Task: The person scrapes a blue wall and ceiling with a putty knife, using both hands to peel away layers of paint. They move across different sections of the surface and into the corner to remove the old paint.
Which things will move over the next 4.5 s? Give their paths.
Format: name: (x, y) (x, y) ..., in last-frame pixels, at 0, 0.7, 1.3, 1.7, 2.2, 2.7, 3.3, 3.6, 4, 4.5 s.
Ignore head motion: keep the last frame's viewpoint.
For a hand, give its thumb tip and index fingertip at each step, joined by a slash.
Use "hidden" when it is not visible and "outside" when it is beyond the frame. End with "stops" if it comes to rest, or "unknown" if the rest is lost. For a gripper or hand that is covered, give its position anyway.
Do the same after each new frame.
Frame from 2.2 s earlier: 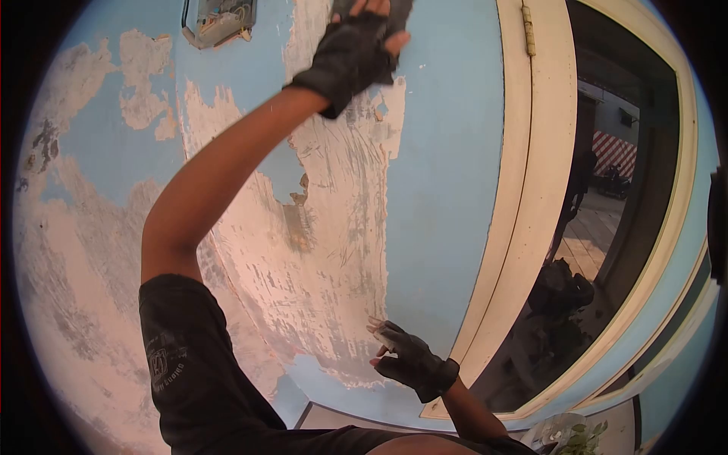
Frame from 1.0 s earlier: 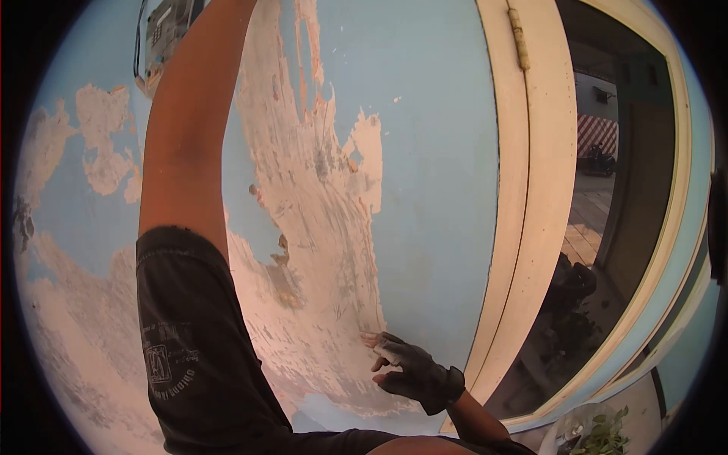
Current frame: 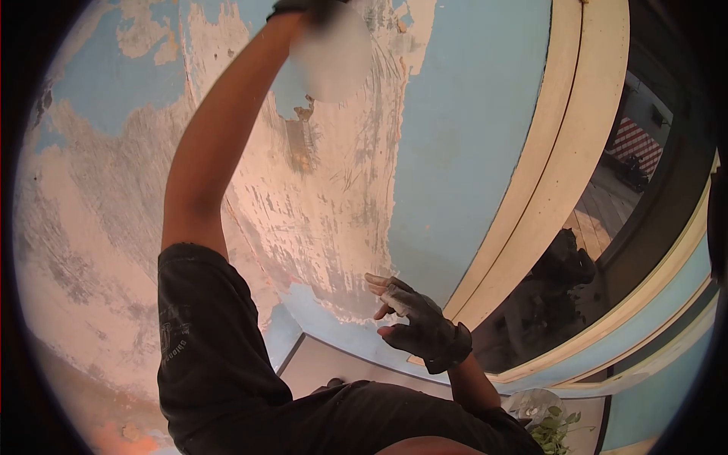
dark sandpaper sheet: (359, 44) (359, 65) (355, 82) (373, 116) (373, 118) (352, 115) (359, 115) (345, 82) (332, 80) (318, 64)
left hand: outside (374, 24)/outside (378, 90)/(364, 45) (402, 134)/(379, 84) (403, 138)/(385, 88) (296, 130)/(335, 83) (222, 184)/(255, 150) (225, 179)/(258, 149) (227, 184)/(261, 166) (217, 188)/(250, 172)
right hand: (380, 332)/(373, 285) (393, 348)/(389, 302) (400, 346)/(393, 307) (401, 348)/(393, 308) (401, 329)/(401, 278) (352, 150)/(363, 113) (336, 127)/(353, 89) (322, 94)/(339, 56) (310, 95)/(325, 54) (298, 73)/(305, 32)

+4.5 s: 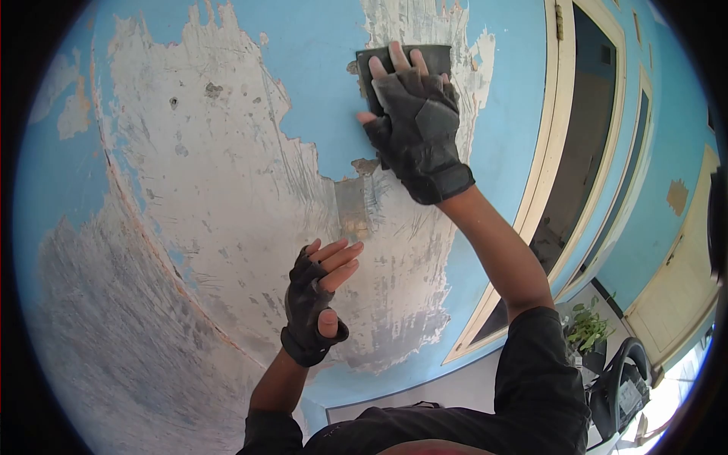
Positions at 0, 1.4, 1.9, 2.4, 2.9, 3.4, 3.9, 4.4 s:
dark sandpaper sheet: (405, 100) outside (439, 10) (460, 30) outside (406, 32) (432, 183) (451, 165)
left hand: (334, 311)/(356, 264) (428, 209)/(434, 169) (519, 214)/(518, 184) (548, 232)/(560, 205) (508, 234)/(516, 213) (441, 268)/(452, 243) (424, 307)/(440, 282) (428, 315)/(441, 294)

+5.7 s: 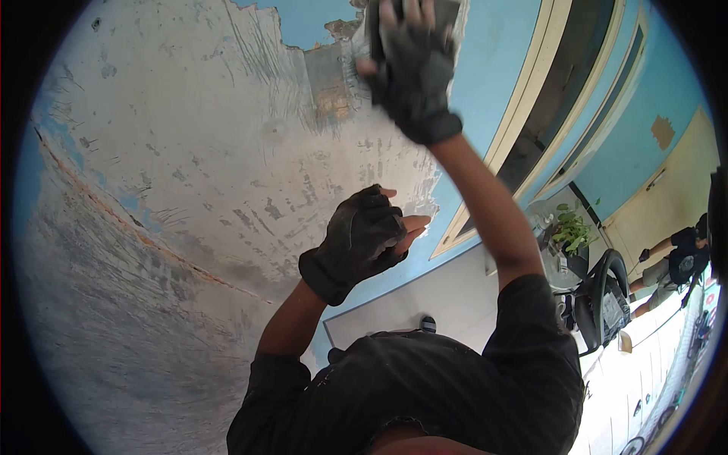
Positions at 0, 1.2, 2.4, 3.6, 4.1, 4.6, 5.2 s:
dark sandpaper sheet: (409, 40) (417, 24) (382, 114) (393, 116) (402, 145) (412, 116) (415, 44)
left hand: (410, 230)/(424, 223) (385, 235)/(394, 228) (370, 229)/(376, 223) (359, 231)/(365, 224) (358, 238)/(361, 230) (402, 219)/(407, 212) (431, 198)/(435, 189)
right hand: (350, 67)/(379, 8) (375, 20)/outside (358, 80)/(387, 26) (347, 137)/(369, 90) (365, 166)/(380, 128) (371, 143)/(386, 100) (369, 81)/(383, 26)

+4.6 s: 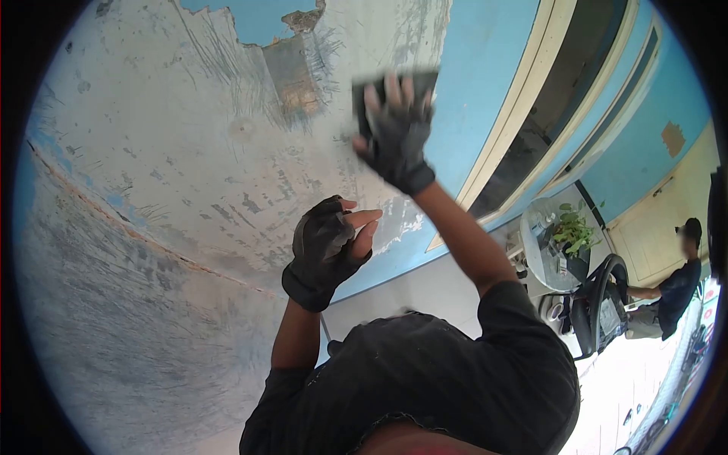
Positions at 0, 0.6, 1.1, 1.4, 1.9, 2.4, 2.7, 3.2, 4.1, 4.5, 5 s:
dark sandpaper sheet: (392, 108) (388, 30) (395, 25) (378, 129) (370, 52) (389, 173) (422, 32) (404, 168) (348, 60) (285, 114) (246, 150)
left hand: (370, 221)/(375, 214) (401, 200)/(405, 191) (374, 208)/(378, 198) (350, 224)/(352, 213) (342, 234)/(347, 225) (328, 247)/(330, 239) (357, 239)/(362, 232) (404, 232)/(408, 222) (348, 238)/(349, 231) (306, 253)/(305, 244) (268, 264)/(266, 259)
right hand: (348, 137)/(364, 92) (336, 74)/(351, 13) (347, 62)/(361, 8) (337, 163)/(352, 122) (320, 78)/(342, 22) (357, 192)/(368, 163) (386, 18)/outside (377, 193)/(381, 162) (301, 107)/(302, 53) (257, 161)/(246, 112) (237, 192)/(215, 157)

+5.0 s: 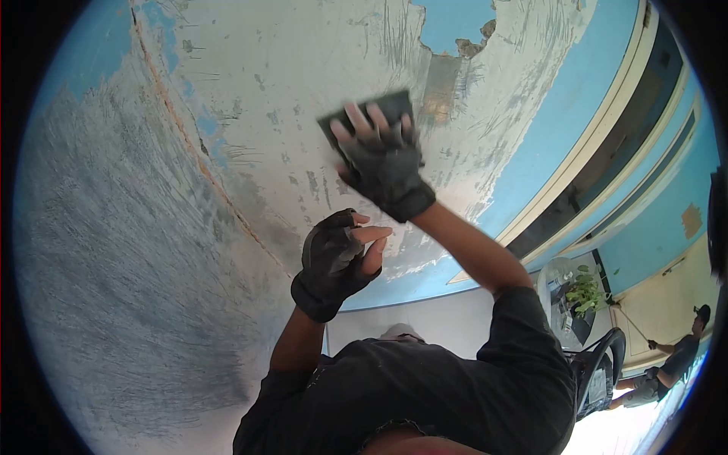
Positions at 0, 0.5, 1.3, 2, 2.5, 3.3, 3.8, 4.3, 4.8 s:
dark sandpaper sheet: (369, 132) (352, 97) (316, 32) (359, 103) (378, 124) (386, 128) (390, 130) (389, 137) (396, 134)
left hand: (379, 237)/(383, 231) (375, 243)/(378, 235) (373, 252)/(376, 246) (366, 250)/(368, 243) (378, 204)/(356, 169) (425, 149)/(388, 109) (427, 146)/(388, 109) (423, 145)/(388, 109) (429, 144)/(389, 110)
right hand: (342, 167)/(338, 127) (314, 132)/(315, 81) (279, 87)/(274, 30) (321, 144)/(325, 93) (358, 166)/(367, 105) (439, 254)/(434, 257) (486, 229)/(471, 228) (495, 226)/(489, 246) (476, 239)/(448, 238)

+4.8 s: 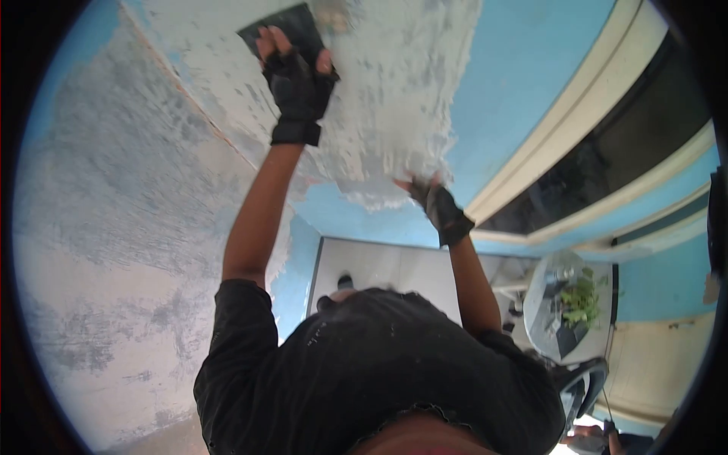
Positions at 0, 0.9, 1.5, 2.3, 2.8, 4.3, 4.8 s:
dark sandpaper sheet: (287, 45) (263, 31) outside hidden outside outside outside
left hand: (334, 53)/(277, 26) (301, 36)/outside outside unknown
right hand: (430, 175)/(404, 169) (427, 198)/(416, 199) (391, 207)/(374, 207) (425, 219)/(400, 216) (384, 231)/(366, 217) (321, 211)/(316, 208) (319, 211)/(315, 208)

